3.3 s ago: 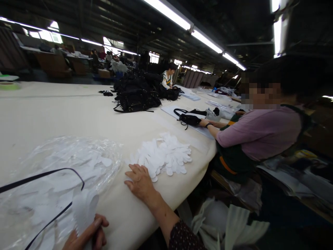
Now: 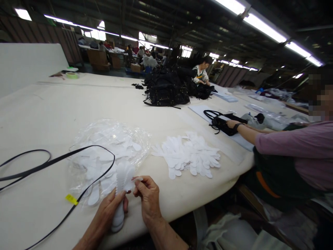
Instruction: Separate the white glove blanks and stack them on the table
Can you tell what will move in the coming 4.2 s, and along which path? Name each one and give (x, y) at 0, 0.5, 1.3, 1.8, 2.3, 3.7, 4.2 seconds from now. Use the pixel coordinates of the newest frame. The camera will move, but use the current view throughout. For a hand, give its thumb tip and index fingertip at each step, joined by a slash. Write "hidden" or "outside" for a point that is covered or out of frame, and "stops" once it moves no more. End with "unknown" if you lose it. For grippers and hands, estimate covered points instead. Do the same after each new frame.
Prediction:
bundle of white fabric blanks: (121, 196) (117, 195) (120, 198) (119, 197) (113, 192) (119, 196) (116, 195)
white fabric blank: hidden hidden (132, 204) (130, 194) (132, 189) hidden hidden
left hand: (126, 188)/(125, 205) (121, 187)/(124, 188) (125, 189)/(127, 194) (125, 189)/(127, 193) (120, 184)/(123, 188) (124, 190)/(127, 194) (121, 187)/(126, 195)
right hand: (137, 180)/(136, 179) (138, 179)/(140, 180) (131, 180)/(135, 179) (132, 177)/(132, 177) (148, 171)/(148, 173) (126, 178)/(127, 179) (130, 177)/(129, 177)

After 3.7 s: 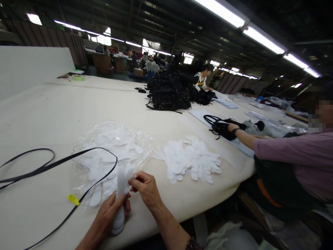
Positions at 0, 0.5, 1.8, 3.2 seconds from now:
left hand: (126, 191)/(129, 196) (123, 188)/(128, 197) (127, 192)/(130, 196) (131, 196)/(131, 203)
right hand: (129, 180)/(130, 181) (133, 178)/(132, 179) (128, 179)/(131, 182) (136, 185)/(137, 185)

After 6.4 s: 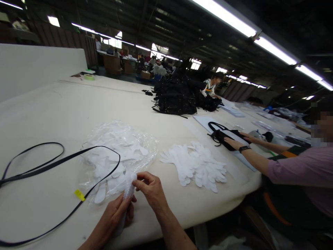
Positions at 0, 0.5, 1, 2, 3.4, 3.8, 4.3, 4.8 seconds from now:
bundle of white fabric blanks: (126, 203) (124, 203) (121, 204) (120, 201) (123, 201) (123, 200) (122, 199) (120, 197)
white fabric blank: hidden hidden hidden hidden (131, 208) (132, 206) (134, 208) (132, 200)
left hand: (131, 194)/(134, 200) (130, 192)/(133, 198) (128, 190)/(131, 196) (124, 187)/(129, 197) (130, 194)/(130, 203) (130, 192)/(131, 202) (128, 192)/(131, 201) (126, 190)/(128, 194)
right hand: (133, 181)/(134, 177) (131, 182)/(133, 184) (133, 177)/(131, 176) (142, 174)/(143, 176) (135, 180)/(136, 173) (135, 183)/(133, 182) (130, 188)/(134, 187) (143, 179)/(145, 180)

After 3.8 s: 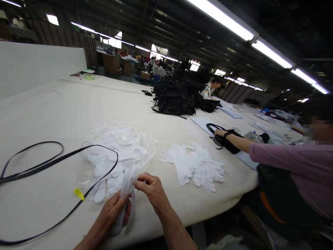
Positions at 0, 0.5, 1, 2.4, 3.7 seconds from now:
left hand: (130, 191)/(130, 201) (128, 191)/(131, 200) (126, 189)/(128, 193) (131, 190)/(131, 197) (127, 189)/(129, 193)
right hand: (135, 182)/(133, 181) (130, 187)/(135, 186) (143, 178)/(145, 179) (170, 164)/(167, 158) (135, 178)/(133, 172)

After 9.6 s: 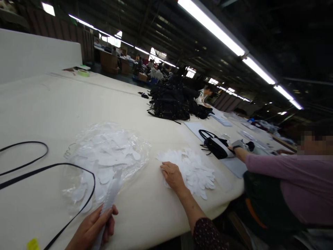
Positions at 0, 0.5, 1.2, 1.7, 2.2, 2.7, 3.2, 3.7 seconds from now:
bundle of white fabric blanks: (108, 208) (114, 204) (107, 209) (109, 211) (106, 209) (106, 206) (112, 204) (113, 205)
right hand: (165, 170)/(161, 167) (164, 163)/(160, 157) (117, 190)/(119, 192) (117, 189)/(122, 189) (119, 187)/(120, 185) (125, 191)/(127, 184) (121, 191)/(123, 190) (120, 193)/(120, 195)

